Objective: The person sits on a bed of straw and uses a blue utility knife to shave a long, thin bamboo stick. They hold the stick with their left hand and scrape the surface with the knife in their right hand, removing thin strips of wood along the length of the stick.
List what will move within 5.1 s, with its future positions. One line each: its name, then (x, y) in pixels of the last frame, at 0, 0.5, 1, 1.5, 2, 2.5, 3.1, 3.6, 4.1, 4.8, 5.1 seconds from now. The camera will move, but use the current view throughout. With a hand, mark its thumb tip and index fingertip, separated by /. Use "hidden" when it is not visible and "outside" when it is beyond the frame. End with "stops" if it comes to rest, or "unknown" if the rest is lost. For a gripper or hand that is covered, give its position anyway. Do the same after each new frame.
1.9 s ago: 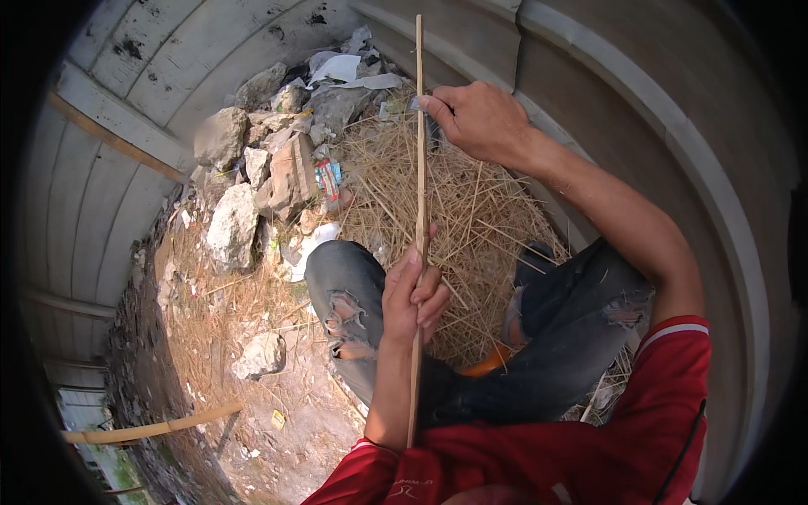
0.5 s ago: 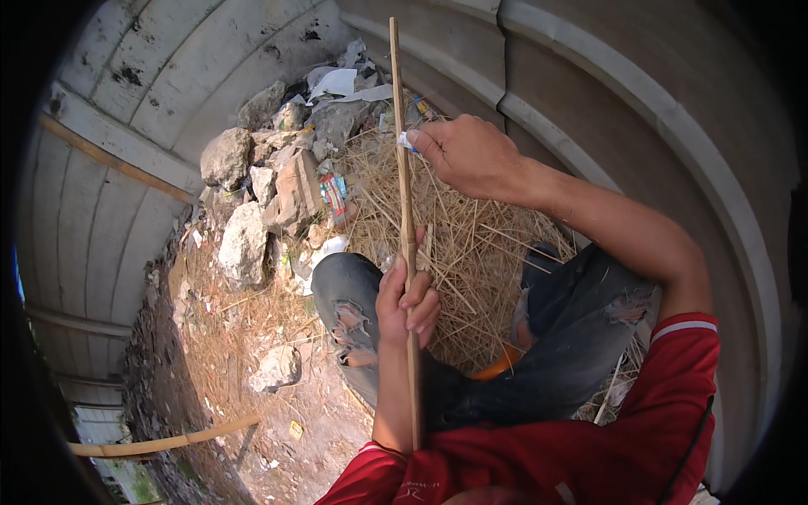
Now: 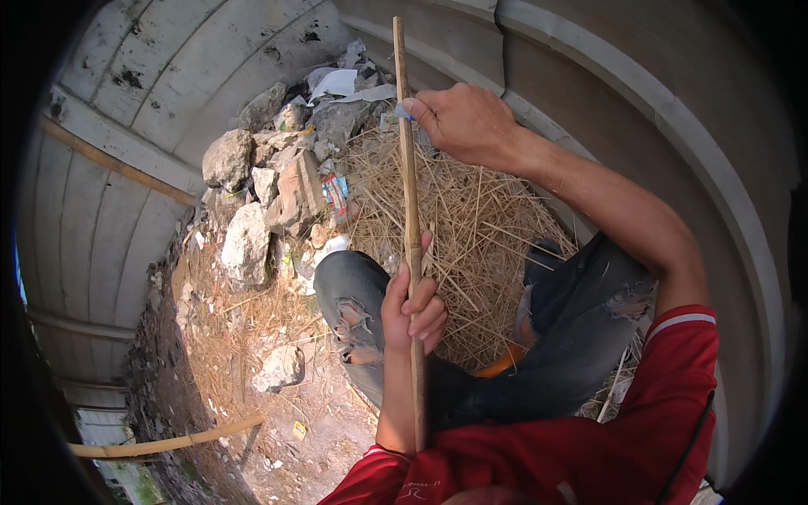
long thin bamboo stick: (413, 236) (408, 238) (398, 240) (402, 241) (404, 243) (404, 244) (400, 244) (400, 244) (400, 244) (391, 230) (370, 237)
blue utility knife: (410, 115) (405, 146) (401, 197) (403, 199) (411, 203) (416, 208) (409, 217) (410, 223) (423, 226) (433, 190) (522, 233)
left hand: (397, 267)/(421, 236) (392, 264)/(414, 234) (386, 265)/(408, 233) (390, 262)/(411, 232) (391, 264)/(415, 235) (391, 263)/(415, 234) (389, 263)/(414, 235) (387, 261)/(411, 234) (387, 261)/(411, 233) (386, 238)/(396, 217) (365, 235)/(382, 222)
right hand: (407, 134)/(424, 149) (406, 137)/(424, 154) (397, 187)/(417, 201) (402, 189)/(426, 195) (404, 189)/(426, 203) (405, 194)/(426, 214) (403, 207)/(422, 229) (402, 211)/(419, 231) (403, 213)/(421, 237) (400, 200)/(419, 207) (493, 250)/(509, 255)

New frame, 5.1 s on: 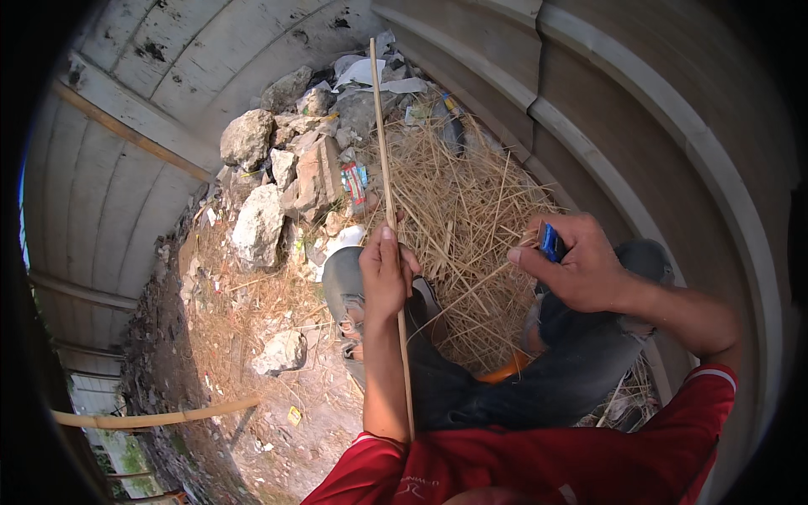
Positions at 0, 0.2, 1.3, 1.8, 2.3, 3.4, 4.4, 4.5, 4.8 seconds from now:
long thin bamboo stick: (391, 230) (381, 229) (375, 214) (445, 260) (441, 264) (437, 259) (411, 216) (417, 220) (430, 223)
blue utility knife: (549, 242) (673, 251) (604, 381) (587, 365) (592, 370) (585, 369) (425, 194) (431, 177) (453, 196)
thin bamboo shaving: (465, 295) (569, 331) hidden hidden hidden hidden hidden hidden hidden
left hand: (387, 228)/(404, 215) (372, 227)/(393, 211) (372, 162)/(406, 135) (434, 241)/(463, 219) (432, 244)/(462, 224) (425, 242)/(454, 219) (406, 216)/(424, 197) (416, 226)/(432, 209) (428, 231)/(445, 216)
right hand: (519, 257)/(534, 264) (632, 256)/(639, 261) (594, 377)/(599, 381) (579, 362)/(584, 362) (584, 367)/(589, 366) (577, 368)/(583, 368) (420, 199)/(453, 188) (424, 186)/(457, 182) (443, 211)/(476, 210)

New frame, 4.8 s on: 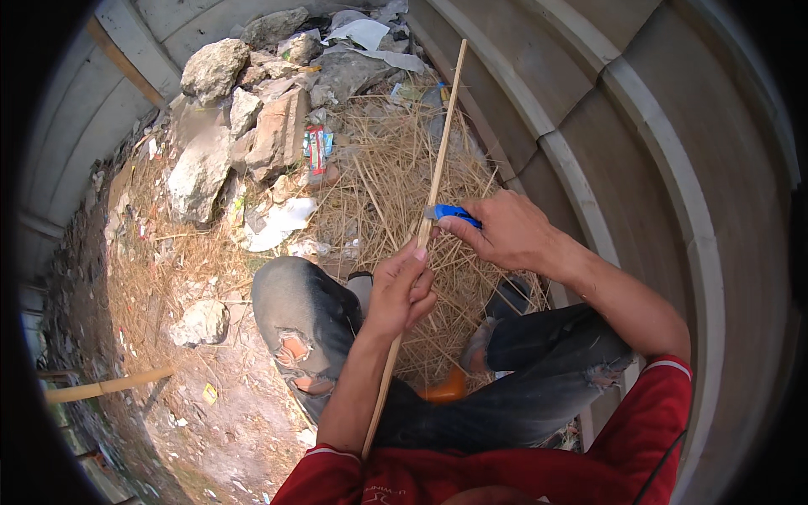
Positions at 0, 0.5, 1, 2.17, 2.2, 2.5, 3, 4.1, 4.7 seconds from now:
long thin bamboo stick: (423, 240) (432, 250) (483, 289) (459, 251) (456, 250) (443, 249) (428, 247) (464, 280) (445, 273)
blue utility knife: (457, 216) (462, 234) hidden (495, 217) (489, 228) (470, 244) (475, 237) (541, 140) (563, 131)
left hand: (422, 251)/(439, 235) (428, 266)/(443, 248) (467, 333)/(476, 302) (446, 268)/(459, 240) (445, 266)/(458, 239) (435, 253)/(447, 227) (424, 226)/(438, 202) (464, 290)/(470, 259) (446, 277)/(451, 243)
right hand: (445, 233)/(475, 237) (457, 243)/(481, 242) (580, 103)/(581, 133) (484, 230)/(507, 231) (478, 243)/(502, 240) (466, 262)/(483, 262) (469, 250)/(484, 256) (531, 140)/(549, 168) (558, 136)/(567, 168)

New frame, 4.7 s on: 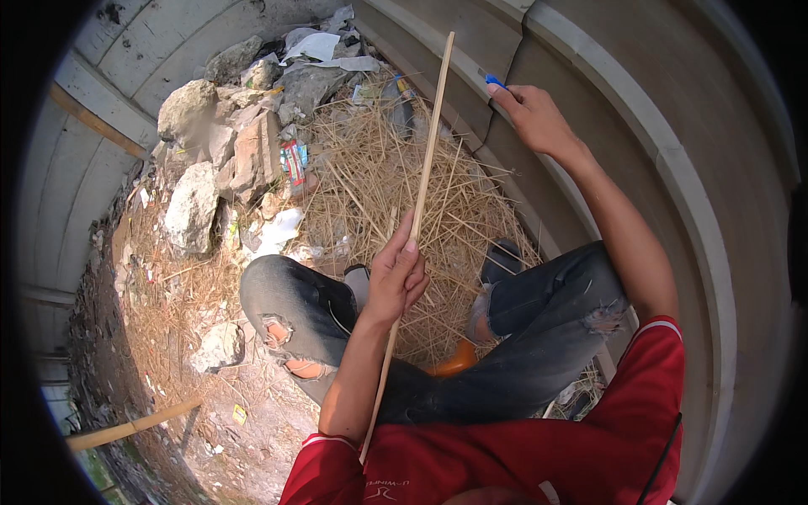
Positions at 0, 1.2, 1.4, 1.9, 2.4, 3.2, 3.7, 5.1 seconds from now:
long thin bamboo stick: (413, 240) (439, 255) (441, 252) (440, 255) (442, 249) (409, 227) (404, 247) (267, 289)
blue utility knife: (496, 85) (490, 122) (493, 121) (493, 119) (495, 118) (432, 216) (428, 212) (418, 141)
left hand: (411, 242)/(415, 213) (435, 259)/(407, 206) (395, 331)/(205, 221) (478, 486)/(112, 385) outside/(131, 379) (413, 227)/(428, 209) (414, 260)/(419, 235) (311, 176)/(339, 141)
right hand: (489, 90)/(513, 119) (460, 126)/(475, 144) (464, 127)/(478, 143) (463, 127)/(480, 143) (464, 123)/(485, 143) (425, 223)/(444, 224) (425, 210)/(457, 211) (373, 113)/(381, 140)

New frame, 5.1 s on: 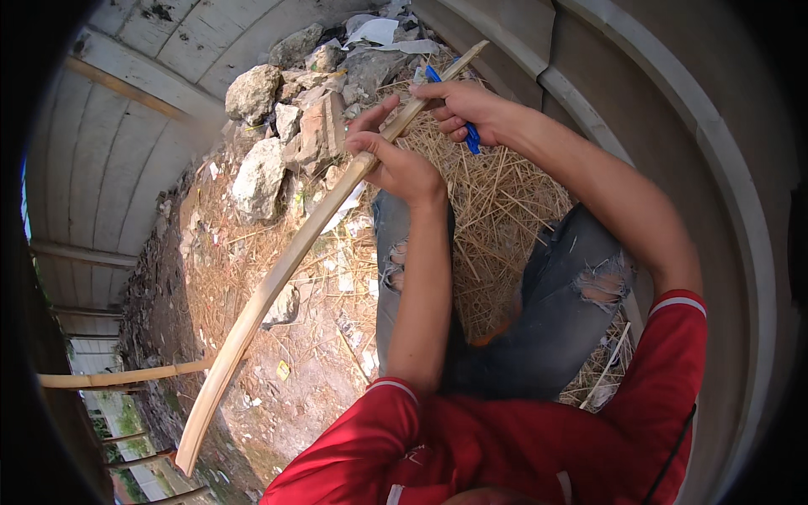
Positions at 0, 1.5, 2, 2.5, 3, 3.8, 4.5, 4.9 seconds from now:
long thin bamboo stick: (309, 234) (434, 184) (426, 190) (413, 197) (433, 205) (429, 194) (402, 169) (403, 176)
blue utility knife: (454, 111) (452, 164) (441, 149) (434, 121) (473, 56) (480, 64) (440, 91) (423, 158)
left hand: (347, 136)/(377, 110) (448, 185)/(451, 169) (442, 205)/(445, 177) (425, 219)/(431, 187) (433, 270)/(445, 233) (435, 239)/(441, 213) (408, 168)/(421, 172) (410, 171)/(418, 182)
right hand: (411, 87)/(421, 111) (473, 173)/(480, 166) (458, 151)/(465, 142) (456, 131)/(460, 123) (489, 70)/(493, 65) (453, 58)/(449, 70) (426, 112)/(449, 114) (444, 159)/(451, 152)

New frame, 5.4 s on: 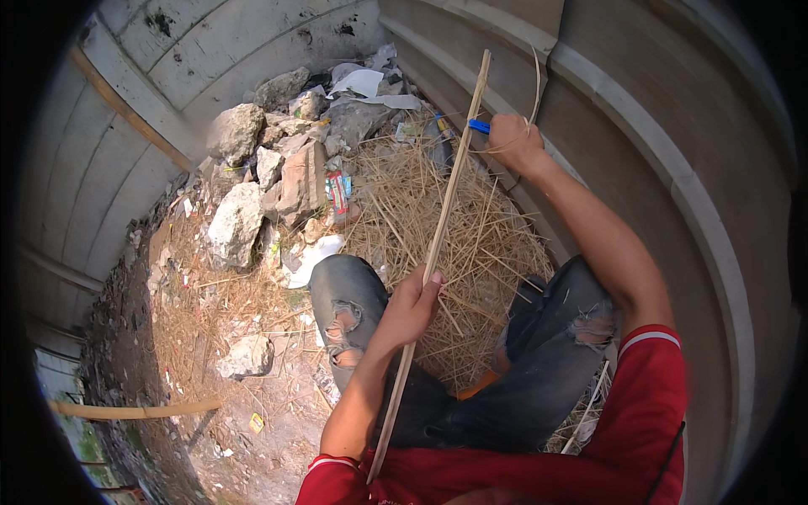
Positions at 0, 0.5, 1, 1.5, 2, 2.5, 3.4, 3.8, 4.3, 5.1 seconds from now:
long thin bamboo stick: (433, 259) (410, 249) (433, 276) (431, 284) (437, 276) (437, 255) (401, 211) (448, 238) (486, 244) (457, 267)
blue utility knife: (481, 128) (433, 184) (495, 109) (476, 115) (478, 126) (480, 121) (517, 123) (501, 134) (543, 149) (549, 198)
left hand: (438, 276)/(439, 287) (420, 257)/(414, 266) (436, 299)/(428, 299) (431, 329)/(426, 335) (442, 293)/(441, 298) (444, 282)/(441, 274) (433, 144)/(432, 120) (471, 223)/(466, 190) (476, 278)/(483, 243) (458, 273)/(465, 266)
right hand: (497, 140)/(501, 139) (457, 187)/(461, 183) (509, 113)/(510, 115) (490, 115)/(493, 115) (477, 141)/(485, 133) (460, 129)/(473, 135) (507, 130)/(521, 106) (494, 143)/(499, 130) (527, 155)/(538, 165) (545, 223)/(562, 217)

